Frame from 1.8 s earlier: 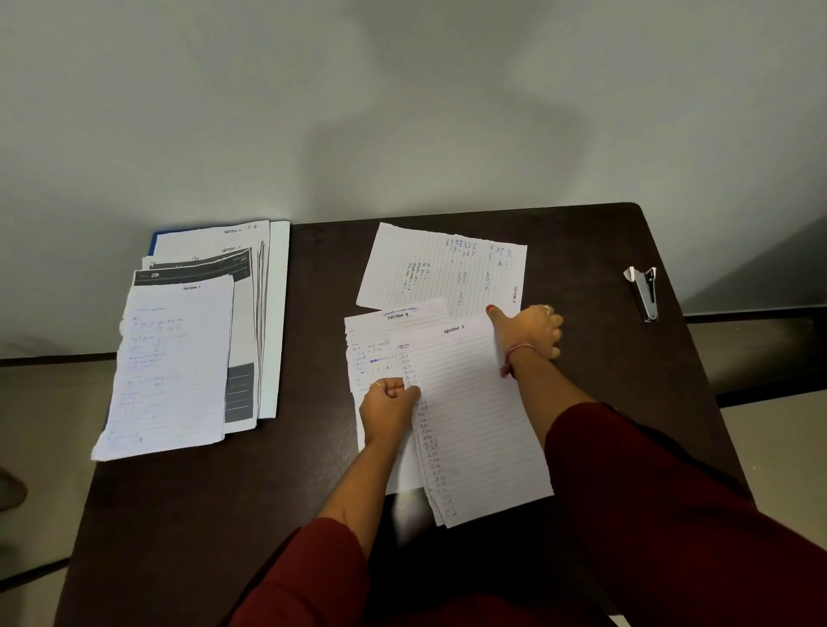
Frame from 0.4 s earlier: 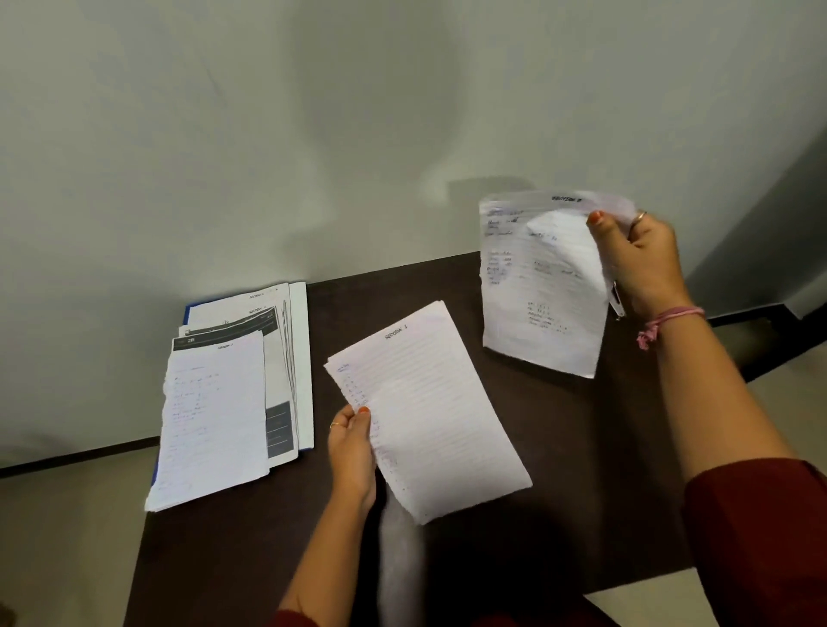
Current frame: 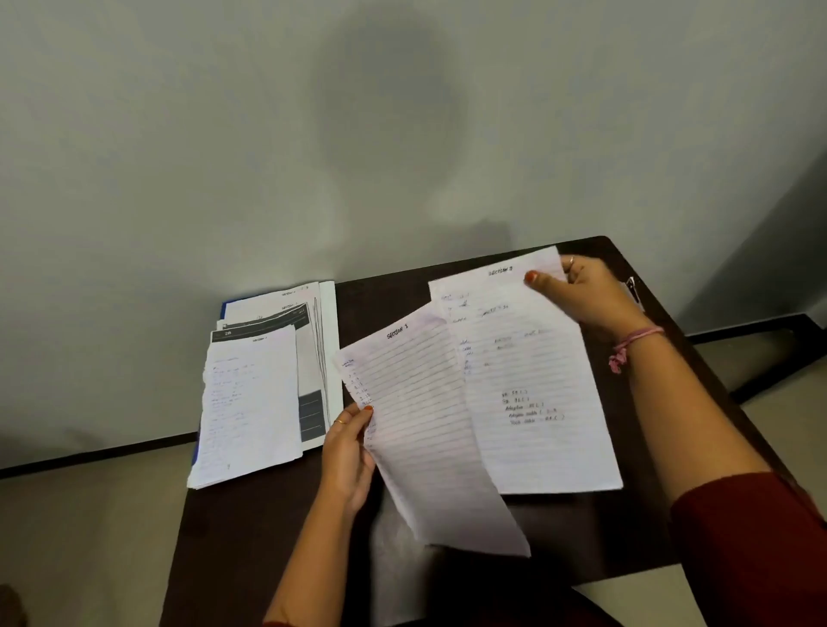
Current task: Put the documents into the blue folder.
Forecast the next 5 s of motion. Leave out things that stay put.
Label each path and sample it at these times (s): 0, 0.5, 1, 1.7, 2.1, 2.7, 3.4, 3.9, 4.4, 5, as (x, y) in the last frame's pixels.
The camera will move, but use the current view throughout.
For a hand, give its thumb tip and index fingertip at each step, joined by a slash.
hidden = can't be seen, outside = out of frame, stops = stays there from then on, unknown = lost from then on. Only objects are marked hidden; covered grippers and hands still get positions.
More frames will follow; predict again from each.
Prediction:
bundle of lined sheets with numbered margin: (426, 433) (449, 467) (449, 463) (457, 402) (459, 403) (461, 402) (465, 408) (477, 388) (468, 314) (455, 335)
single lined sheet with short notes: (527, 375) (483, 436) hidden hidden hidden hidden hidden hidden hidden hidden
left hand: (373, 413)/(378, 401) (386, 440)/(394, 432) (394, 433)/(400, 424) (415, 389)/(416, 380) (420, 389)/(406, 380) (425, 389)/(408, 382) (437, 396)/(410, 391) (458, 397)/(450, 383) (442, 348)/(428, 336) (440, 371)/(423, 365)
right hand: (530, 276)/(525, 272) (461, 368)/(471, 383) (488, 370)/(470, 382) (488, 369)/(486, 363) (477, 368)/(489, 360) (469, 374)/(489, 355) (480, 384)/(491, 382) (497, 365)/(500, 352) (499, 312)/(504, 297) (502, 344)/(498, 337)

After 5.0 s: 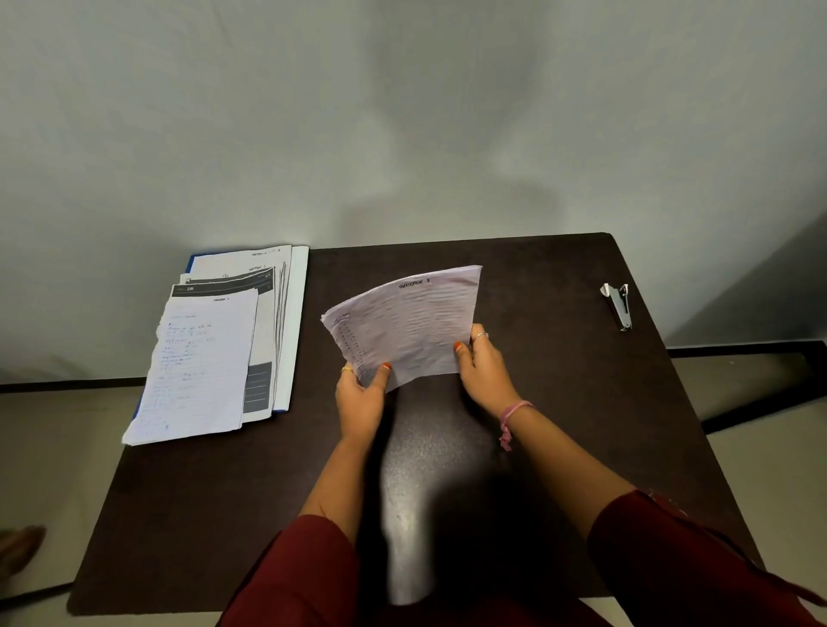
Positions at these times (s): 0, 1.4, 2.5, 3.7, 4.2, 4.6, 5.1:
bundle of lined sheets with numbered margin: (410, 327) (195, 394) (189, 375) (307, 407) (425, 431) (438, 441) (438, 443)
blue folder with stack of printed papers: (233, 334) (233, 334) (236, 336) (347, 360) (452, 378) (460, 390) (463, 385)
bundle of sheets with blue handwriting: (196, 366) (196, 366) (189, 297) (297, 319) (414, 336) (432, 348) (418, 356)
left hand: (387, 364)/(372, 354) (146, 411)/(159, 405) (144, 372)/(137, 389) (244, 393)/(266, 407) (370, 416)/(393, 432) (386, 431)/(383, 447) (400, 466)/(384, 415)
right hand: (458, 344)/(457, 336) (239, 390)/(233, 381) (264, 345)/(294, 348) (405, 371)/(401, 367) (523, 389)/(519, 385) (530, 400)/(523, 405) (468, 380)/(473, 351)

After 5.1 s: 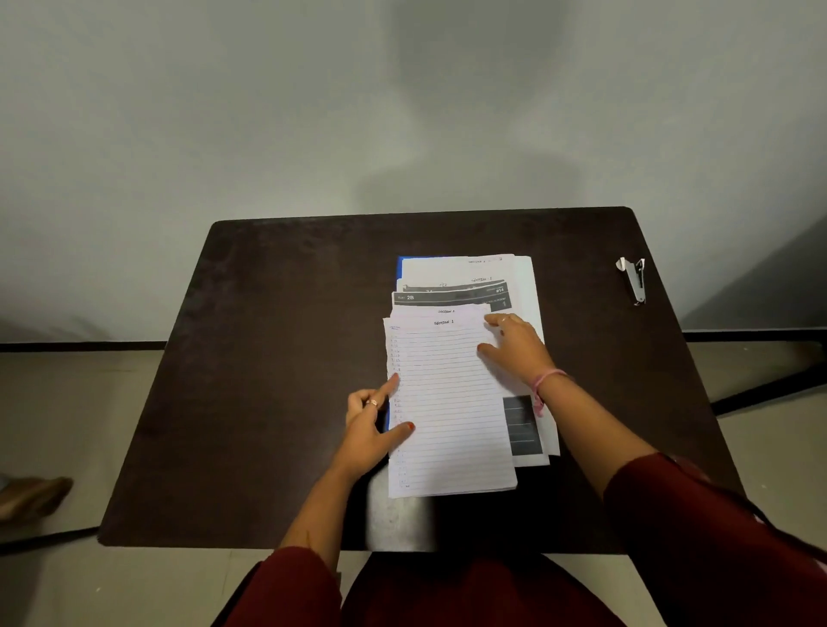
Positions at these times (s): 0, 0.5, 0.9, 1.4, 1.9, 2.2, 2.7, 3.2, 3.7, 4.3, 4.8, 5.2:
bundle of lined sheets with numbered margin: (447, 405) (447, 406) (446, 407) (438, 423) (419, 444) (418, 445) (416, 442) (419, 444) (414, 441) (416, 444) (417, 444) (413, 438)
left hand: (410, 425)/(395, 376) (407, 436)/(393, 383) (409, 433)/(394, 379) (366, 396)/(358, 382) (366, 398)/(374, 393) (365, 398)/(373, 392) (390, 402)/(391, 357) (389, 393)/(399, 389) (392, 386)/(395, 395) (397, 399)/(399, 395) (393, 387)/(399, 385) (375, 383)/(348, 366)
right hand: (479, 346)/(485, 319) (457, 337)/(472, 306) (448, 321)/(467, 323) (456, 326)/(450, 326) (449, 348)/(443, 345) (457, 355)/(451, 344) (443, 385)/(440, 383) (448, 353)/(446, 341) (438, 379)/(437, 380) (451, 357)/(445, 354) (441, 348)/(446, 346) (450, 337)/(461, 368)

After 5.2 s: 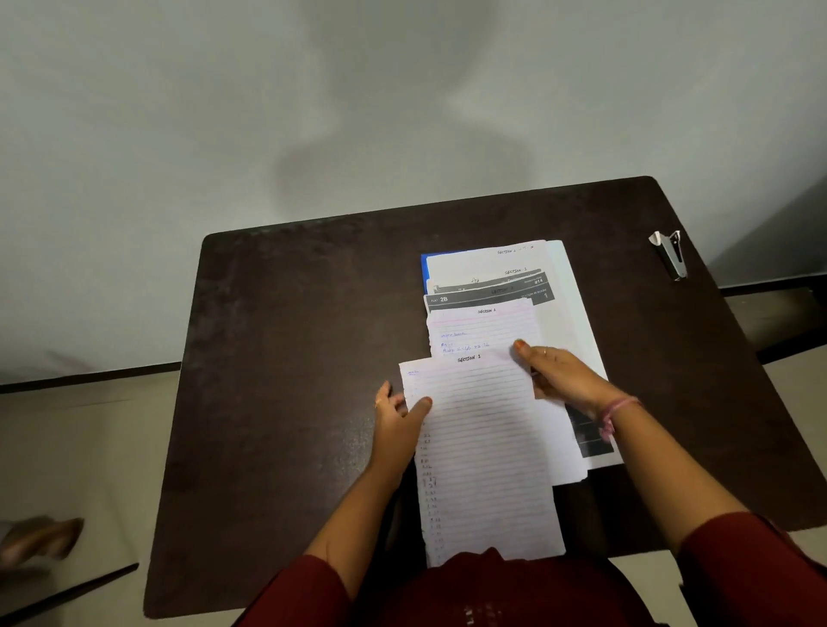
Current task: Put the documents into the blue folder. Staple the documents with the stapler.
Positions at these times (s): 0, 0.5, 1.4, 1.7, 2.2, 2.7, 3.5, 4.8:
bundle of lined sheets with numbered margin: (482, 455) (482, 457) (476, 409) (512, 392) (575, 388) (567, 398) (564, 394) (523, 441)
small silver stapler: (669, 252) (669, 252) (669, 252) (669, 252) (669, 252) (669, 252) (658, 249) (506, 329)
left hand: (429, 399)/(390, 382) (435, 414)/(429, 402) (423, 367)/(429, 355) (457, 348)/(466, 336) (500, 325)/(515, 322) (506, 331)/(509, 339) (506, 324)/(509, 331) (458, 365)/(456, 361)
right hand: (511, 343)/(523, 373) (509, 399)/(502, 381) (525, 414)/(523, 392) (568, 408)/(561, 387) (624, 415)/(617, 394) (683, 298)/(678, 289) (666, 261)/(666, 258) (515, 328)/(507, 304)

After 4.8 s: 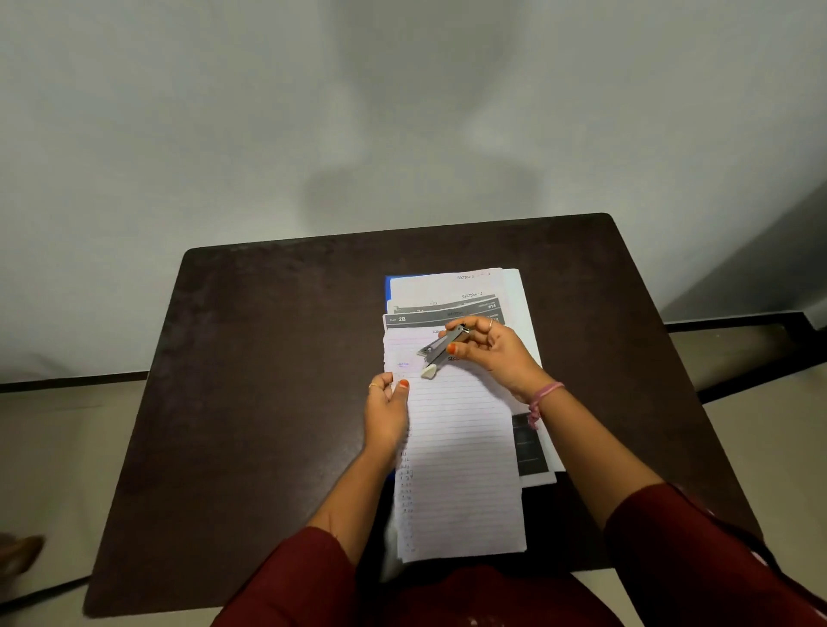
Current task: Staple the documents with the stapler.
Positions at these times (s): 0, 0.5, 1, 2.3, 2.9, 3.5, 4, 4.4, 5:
bundle of lined sheets with numbered margin: (459, 458) (456, 459) (453, 460) (460, 464) (462, 472) (412, 421) (332, 383) (320, 384) (314, 382)
bundle of sheets with blue handwriting: (426, 349) (426, 349) (426, 349) (426, 349) (426, 349) (426, 349) (426, 349) (426, 349) (447, 415)
small silver stapler: (442, 349) (421, 346) (414, 349) (464, 317) (598, 374) (590, 380) stops
left hand: (403, 382)/(403, 378) (403, 384)/(400, 380) (413, 385)/(403, 372) (417, 401)/(416, 395) (416, 437)/(427, 428) (355, 395)/(362, 378) (288, 410)/(285, 402) (275, 408)/(256, 399) (395, 407)/(405, 403)
right hand: (451, 348)/(446, 326) (422, 335)/(417, 320) (411, 336)/(406, 325) (473, 311)/(478, 303) (595, 380)/(611, 372) (462, 408)/(468, 392) (364, 398)/(370, 380) (386, 399)/(396, 378) (481, 385)/(501, 369)

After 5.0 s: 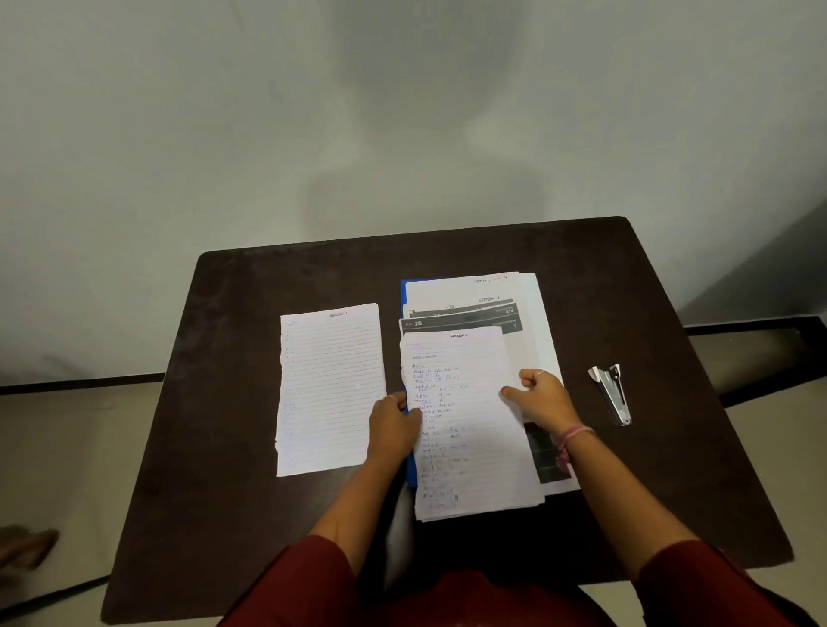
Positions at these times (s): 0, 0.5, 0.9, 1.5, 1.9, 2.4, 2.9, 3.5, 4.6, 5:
bundle of sheets with blue handwriting: (470, 421) (477, 419) (502, 459) stops
left hand: (415, 413)/(424, 408) (420, 414)/(427, 417) (426, 386)/(425, 364) (430, 381)/(441, 372) (441, 398)/(441, 362) (467, 413)/(467, 415) (460, 423)/(458, 419) (465, 416)/(460, 421) (460, 412)/(462, 409) (454, 425)/(456, 421)
right hand: (501, 391)/(520, 375) (511, 375)/(503, 376) (533, 418)/(526, 408) (519, 364)/(514, 352) (517, 373)/(507, 372) (508, 380)/(507, 377) (524, 406)/(518, 409) (507, 362)/(498, 359) (500, 377)/(497, 375) (510, 389)/(504, 388)

